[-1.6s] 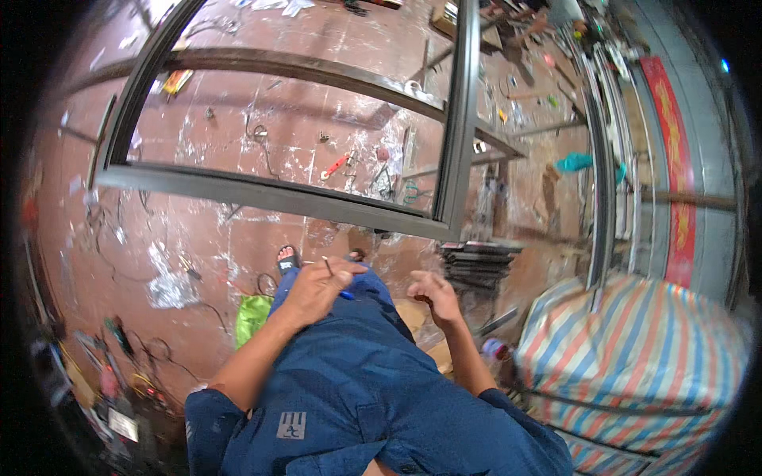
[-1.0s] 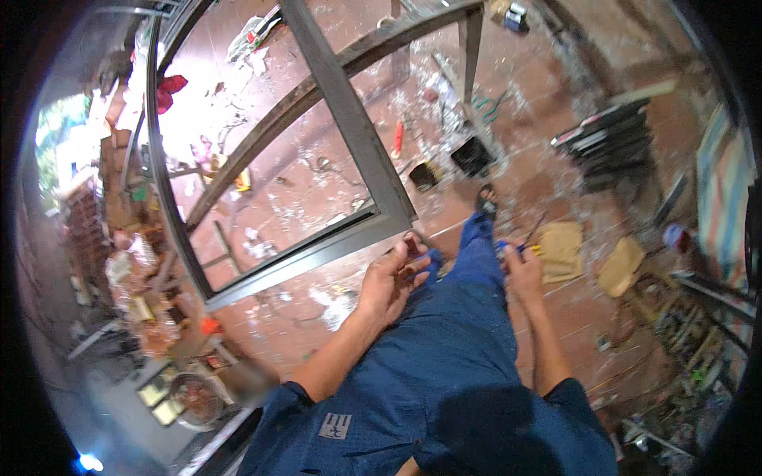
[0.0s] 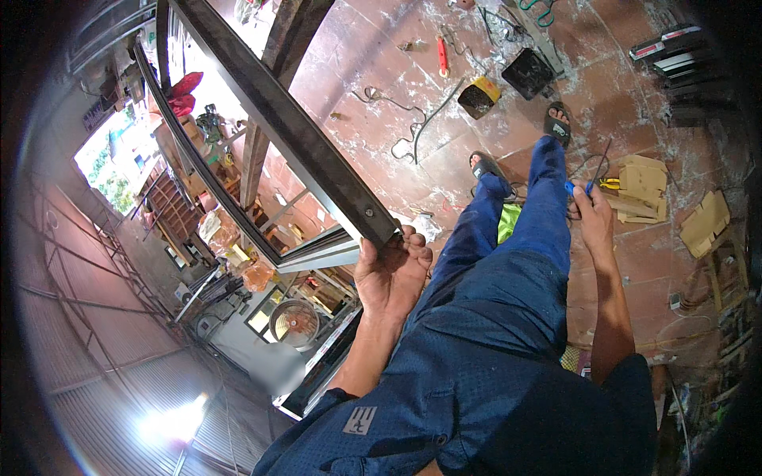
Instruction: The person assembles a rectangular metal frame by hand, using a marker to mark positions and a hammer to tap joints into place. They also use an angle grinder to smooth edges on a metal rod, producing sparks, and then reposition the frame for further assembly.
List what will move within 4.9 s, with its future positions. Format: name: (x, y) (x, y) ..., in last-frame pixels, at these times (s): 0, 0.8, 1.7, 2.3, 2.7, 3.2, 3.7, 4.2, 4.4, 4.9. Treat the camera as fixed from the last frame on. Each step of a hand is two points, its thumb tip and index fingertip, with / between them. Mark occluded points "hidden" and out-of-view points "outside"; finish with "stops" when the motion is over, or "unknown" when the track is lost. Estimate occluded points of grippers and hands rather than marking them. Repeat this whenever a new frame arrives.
dark gray rectangular metal frame: (286, 125) (273, 112) (230, 121) (224, 111) (219, 133) (268, 107) (268, 86) (274, 101) (253, 108) (267, 105)
blue T-handle hex key: (586, 184) (568, 181) (624, 87) stops
claw hammer: hidden hidden (561, 189) (557, 178) (567, 188) (600, 195) (548, 239) (300, 321) (308, 302) (306, 305)
left hand: (353, 244)/(397, 222) (381, 210)/(343, 187) (322, 192)/(316, 189) (332, 148)/(319, 158) (318, 200)/(312, 200) (347, 202)/(333, 188) (406, 208)/(422, 202) (395, 200)/(413, 199) (388, 208)/(404, 203) (392, 204)/(404, 199)
right hand: (577, 189)/(574, 184) (565, 185)/(563, 179) (589, 161)/(588, 166) (564, 171)/(556, 171) (587, 193)/(582, 192) (623, 162)/(604, 165) (564, 183)/(570, 169) (401, 250)/(366, 205) (410, 245)/(376, 203) (413, 246)/(369, 210)

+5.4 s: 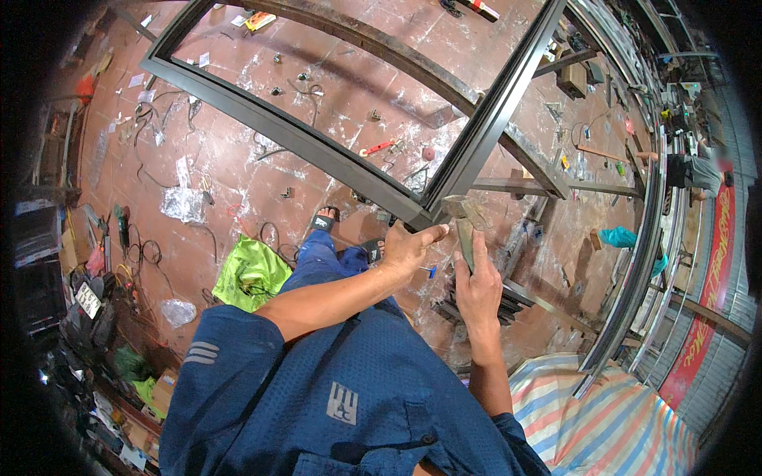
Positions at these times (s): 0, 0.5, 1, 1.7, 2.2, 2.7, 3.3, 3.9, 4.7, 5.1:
dark gray rectangular metal frame: (488, 123) (492, 119) (491, 115) (472, 138) (502, 166) (493, 140) (494, 142) (498, 155) (469, 146) (473, 149)
claw hammer: (466, 236) (473, 236) (471, 236) (483, 268) (441, 307) (405, 275) (407, 267) (402, 275) (483, 261) (472, 231)
left hand: (446, 226)/(435, 231) (445, 230)/(434, 234) (444, 231)/(430, 242) (417, 238)/(418, 243) (451, 242)/(451, 227) (432, 235)/(430, 232) (430, 232)/(433, 233) (448, 253)/(432, 221) (427, 235)/(423, 236) (438, 236)/(431, 237)
right hand: (459, 258)/(480, 228) (460, 258)/(480, 228) (457, 255)/(478, 227) (450, 281)/(469, 264) (402, 308)/(427, 295) (373, 280)/(409, 268) (374, 273)/(412, 263) (372, 279)/(407, 271) (436, 275)/(464, 260) (438, 266)/(465, 248)

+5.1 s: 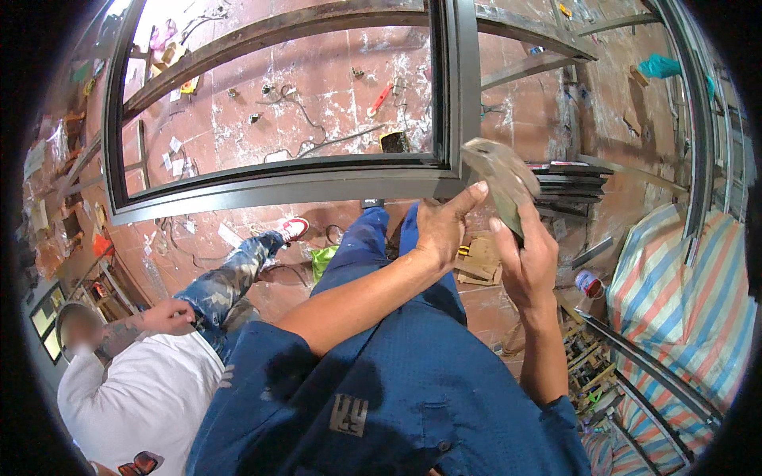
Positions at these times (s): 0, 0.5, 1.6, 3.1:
dark gray rectangular metal frame: (460, 59) (459, 56) (457, 18) (455, 68)
claw hammer: (507, 202) (505, 197) (537, 206) (484, 231)
left hand: (479, 184)/(474, 185) (482, 193)/(478, 187) (475, 182)/(477, 181) (425, 178)/(440, 189)
right hand: (496, 223)/(517, 186) (497, 218)/(515, 180) (532, 212)/(532, 194) (477, 244)/(475, 243)

